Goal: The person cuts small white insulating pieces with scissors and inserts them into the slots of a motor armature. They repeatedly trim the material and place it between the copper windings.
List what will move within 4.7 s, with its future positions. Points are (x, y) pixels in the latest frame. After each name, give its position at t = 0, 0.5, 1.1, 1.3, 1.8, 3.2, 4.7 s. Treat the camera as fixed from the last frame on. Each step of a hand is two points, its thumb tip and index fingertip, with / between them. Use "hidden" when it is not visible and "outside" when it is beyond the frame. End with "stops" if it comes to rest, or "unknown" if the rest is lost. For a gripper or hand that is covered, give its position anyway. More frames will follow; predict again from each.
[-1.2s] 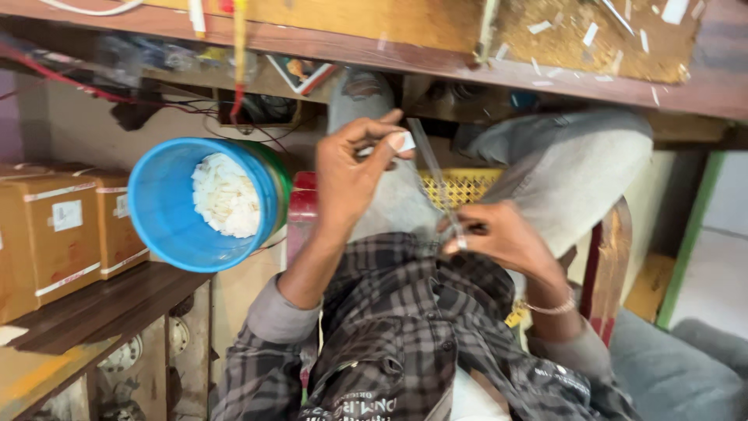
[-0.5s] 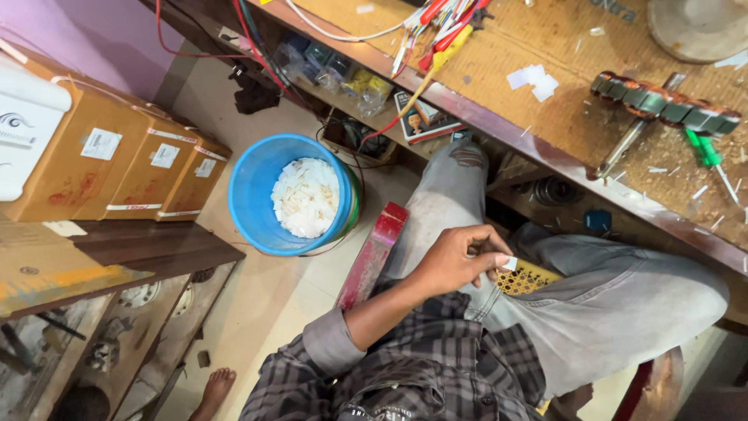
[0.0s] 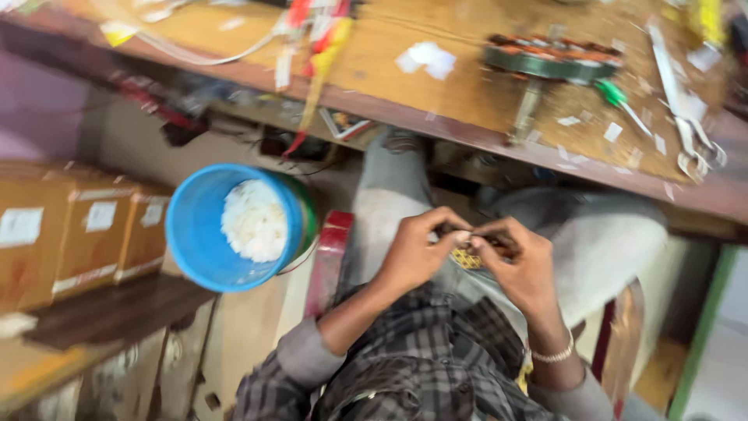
small white insulating piece: (470, 237) (470, 221) (504, 212) (504, 211) (495, 214) (506, 215) (598, 119)
left hand: (463, 234)/(462, 231) (459, 220)/(459, 219) (495, 214)/(493, 204) (495, 216)/(499, 206) (481, 220)/(489, 210) (506, 220)/(505, 205) (553, 79)/outside
right hand: (475, 241)/(478, 233) (478, 226)/(487, 217) (500, 216)/(507, 204) (508, 206)/(513, 203) (501, 216)/(511, 211) (508, 220)/(515, 211) (605, 118)/(623, 121)

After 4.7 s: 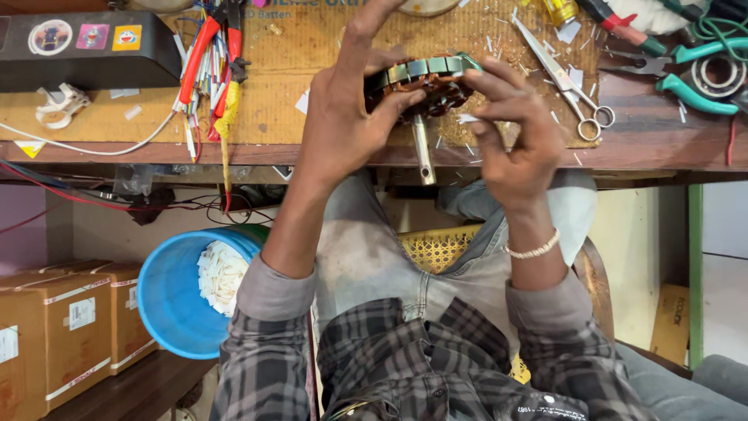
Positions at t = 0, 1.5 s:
small white insulating piece: (467, 118) (436, 110)
left hand: (419, 92)/(385, 18) (431, 101)/(438, 40)
right hand: (474, 116)/(489, 115) (437, 107)/(451, 104)

